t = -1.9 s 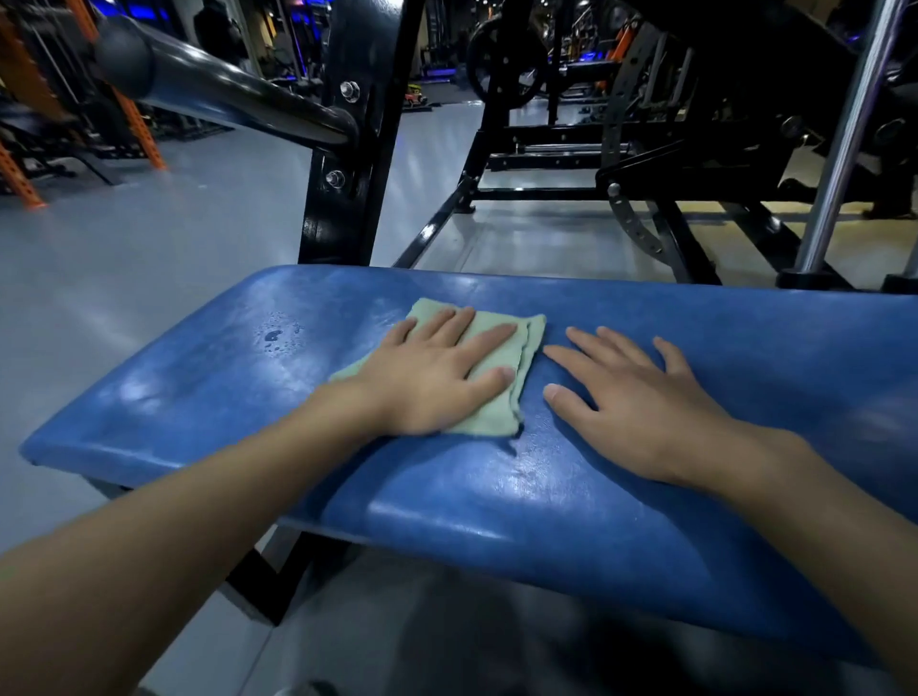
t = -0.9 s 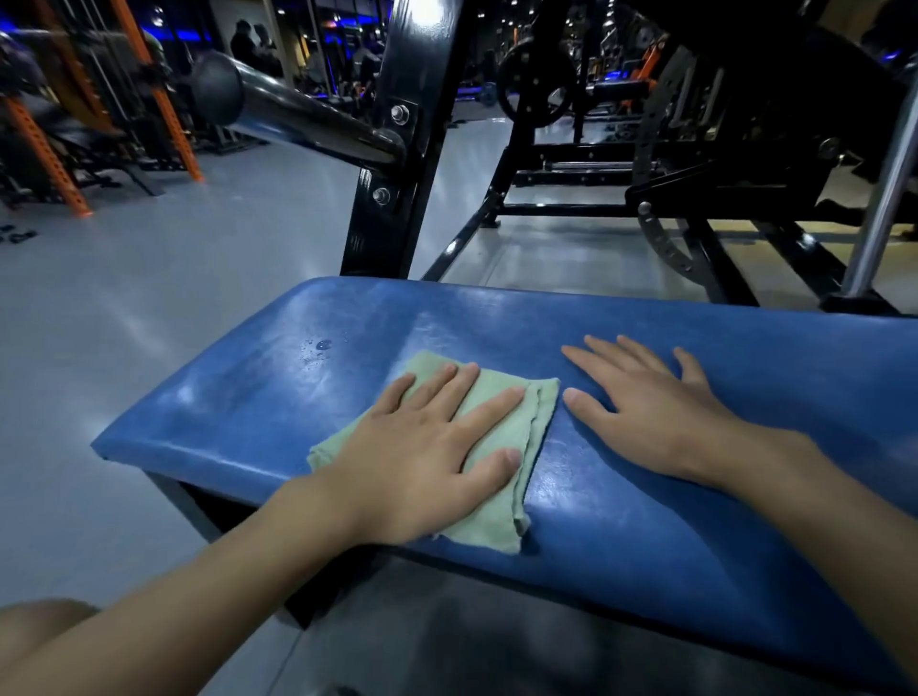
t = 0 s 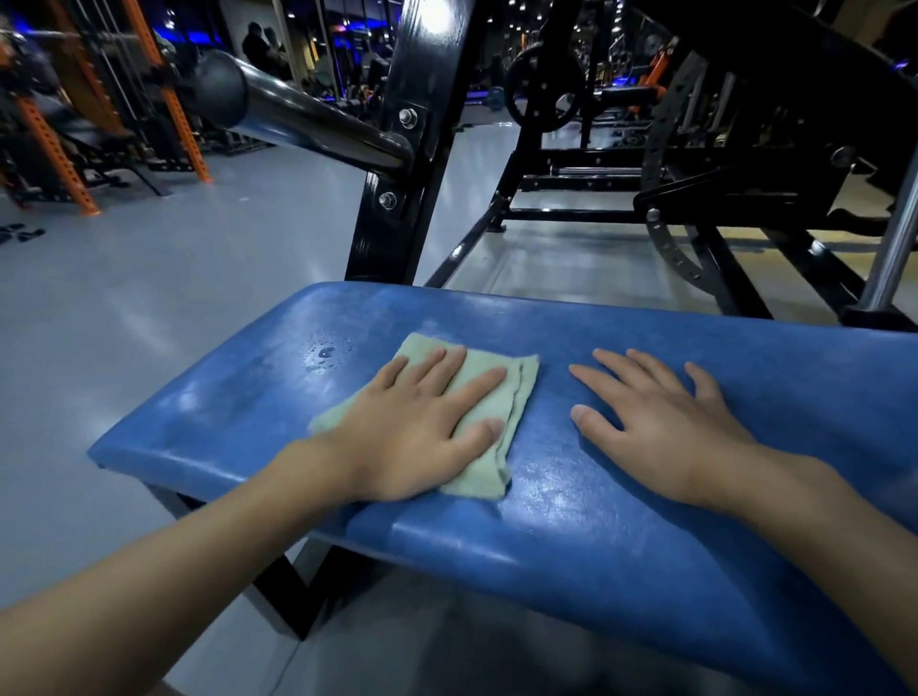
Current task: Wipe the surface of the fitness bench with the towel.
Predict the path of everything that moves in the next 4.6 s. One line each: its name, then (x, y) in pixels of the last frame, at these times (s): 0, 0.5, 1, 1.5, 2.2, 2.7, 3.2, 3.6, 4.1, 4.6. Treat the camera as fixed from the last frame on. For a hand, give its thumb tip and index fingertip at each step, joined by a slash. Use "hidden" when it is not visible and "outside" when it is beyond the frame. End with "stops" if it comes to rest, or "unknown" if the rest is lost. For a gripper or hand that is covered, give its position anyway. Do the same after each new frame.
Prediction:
light green towel: (438, 413) (452, 369) (469, 329) (378, 432) (423, 339) (357, 411) (425, 308) (298, 437) (383, 337) (345, 355)
left hand: (496, 419)/(503, 360) (503, 371)/(504, 329) (508, 331)/(508, 299) (434, 434)/(458, 367) (464, 339)/(469, 305) (408, 409)/(432, 355) (459, 303)/(462, 281) (350, 437)/(383, 374) (416, 337)/(427, 303) (384, 353)/(398, 319)
right hand: (576, 400)/(571, 359) (543, 397)/(538, 354) (543, 396)/(537, 355) (501, 382)/(507, 343) (501, 387)/(504, 345) (471, 380)/(478, 341) (473, 378)/(478, 340) (471, 380)/(478, 345) (439, 369)/(447, 331) (436, 367)/(447, 333)

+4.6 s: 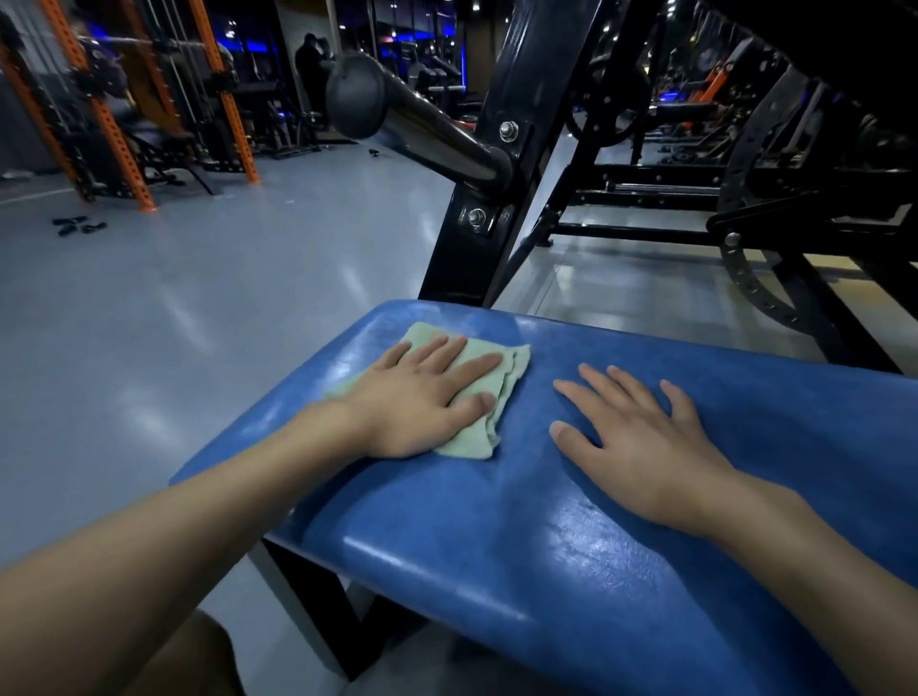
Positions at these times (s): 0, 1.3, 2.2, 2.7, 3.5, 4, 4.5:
light green towel: (442, 390) (362, 443) (414, 340) (319, 430) (450, 332) (531, 352) (647, 368)
left hand: (490, 393)/(498, 352) (415, 451)/(440, 388) (441, 339)/(443, 307) (361, 425)/(381, 371) (486, 327)/(482, 298) (585, 347)/(571, 311) (707, 365)/(685, 328)
right hand: (555, 416)/(557, 372) (527, 408)/(529, 366) (491, 397)/(491, 355) (506, 392)/(504, 356) (655, 386)/(653, 348) (815, 425)/(791, 374) outside

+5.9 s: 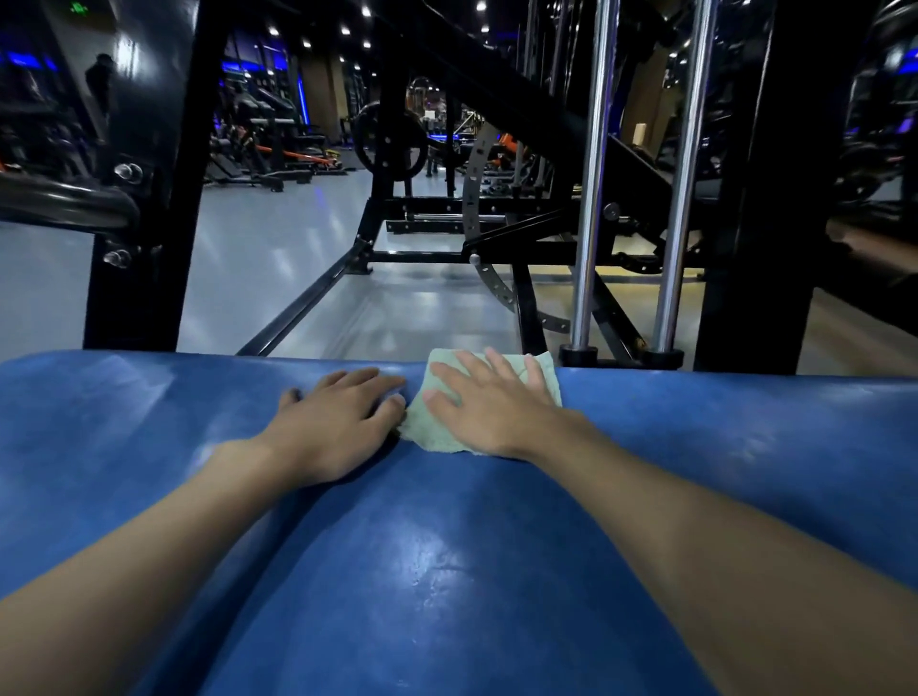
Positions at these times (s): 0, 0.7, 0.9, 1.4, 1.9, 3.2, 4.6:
light green towel: (480, 402) (771, 407) (863, 411) outside outside (576, 455) (294, 441)
left hand: (398, 390)/(408, 381) (656, 405)/(648, 406) (758, 417)/(737, 423) (870, 485)/(829, 428) (847, 480)/(815, 428) (476, 444)/(476, 416) (352, 432)/(364, 386)
right hand: (432, 389)/(431, 360) (727, 386)/(708, 360) (819, 385)/(793, 361) outside outside (525, 449)/(519, 402) (438, 449)/(448, 448)

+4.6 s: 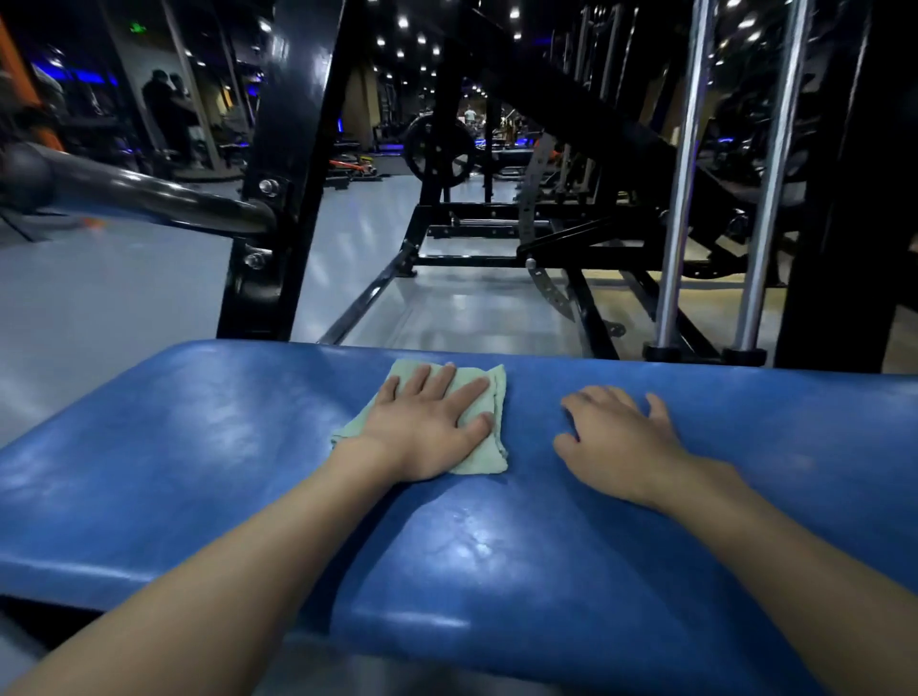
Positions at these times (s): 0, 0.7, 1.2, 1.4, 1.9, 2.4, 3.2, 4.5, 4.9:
light green towel: (433, 418) (197, 404) (82, 427) (60, 453) (173, 469) (301, 481) (451, 495) outside outside
left hand: (487, 411)/(486, 373) (242, 391)/(251, 360) (131, 407)/(143, 376) (123, 431)/(136, 395) (238, 450)/(250, 405) (369, 467)/(372, 414) (399, 463)/(398, 418) (808, 526)/(788, 467) outside
right hand: (565, 427)/(567, 429) (305, 431)/(319, 396) (303, 432)/(317, 399) (322, 444)/(342, 407) (415, 461)/(429, 416) (516, 470)/(519, 421) (468, 430)/(462, 398) (915, 517)/(866, 459) outside

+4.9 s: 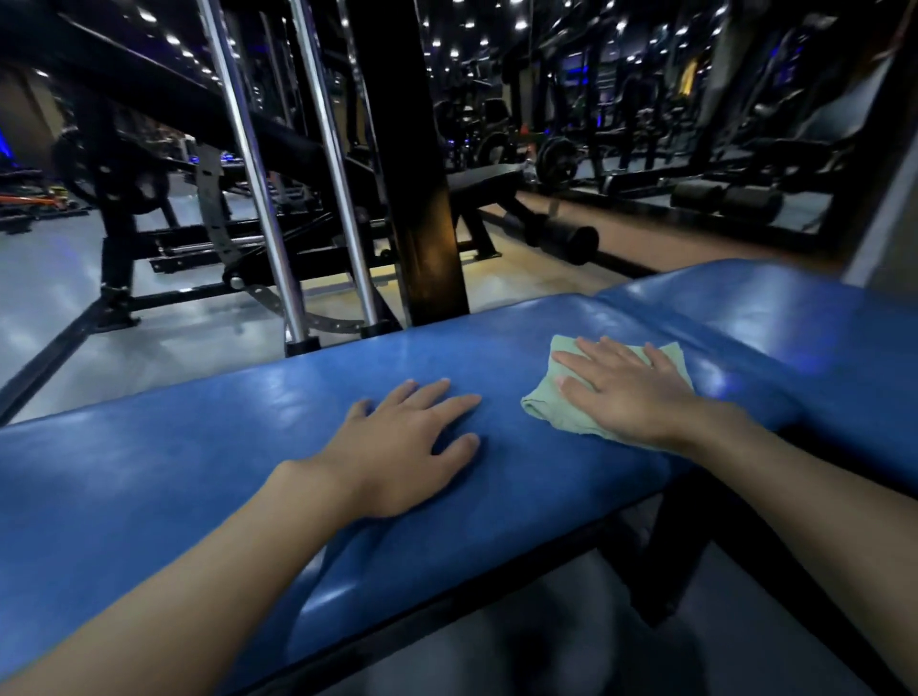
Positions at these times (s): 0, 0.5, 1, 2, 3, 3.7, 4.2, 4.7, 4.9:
light green towel: (610, 390) (713, 400) (625, 455) outside outside outside outside outside outside
left hand: (475, 434)/(479, 389) (492, 442)/(490, 397) (404, 493)/(409, 434) outside unknown
right hand: (563, 376)/(553, 349) (667, 370)/(665, 343) (575, 426)/(570, 385) outside unknown

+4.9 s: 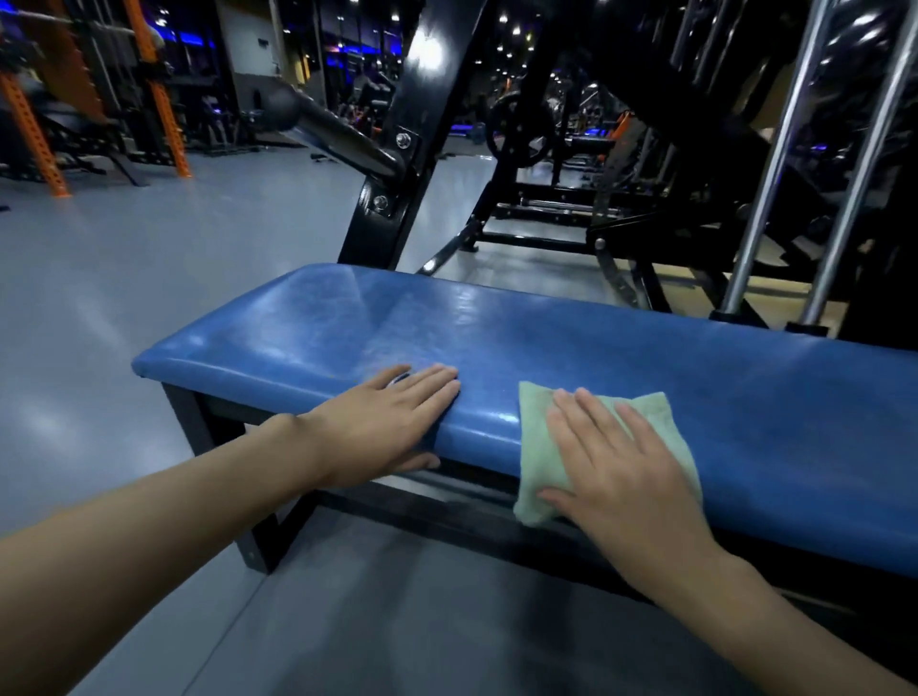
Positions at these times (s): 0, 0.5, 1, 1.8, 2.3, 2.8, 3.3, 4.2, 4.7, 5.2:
light green towel: (605, 453) (782, 505) outside outside outside outside outside outside outside (840, 353)
left hand: (439, 452)/(445, 381) (567, 493)/(581, 408) (746, 528)/(752, 460) outside outside outside outside outside outside/(865, 352) (794, 354)/(757, 334)
right hand: (547, 484)/(565, 408) (701, 524)/(734, 449) outside outside outside outside outside outside (900, 354)/(877, 341) (806, 336)/(793, 329)

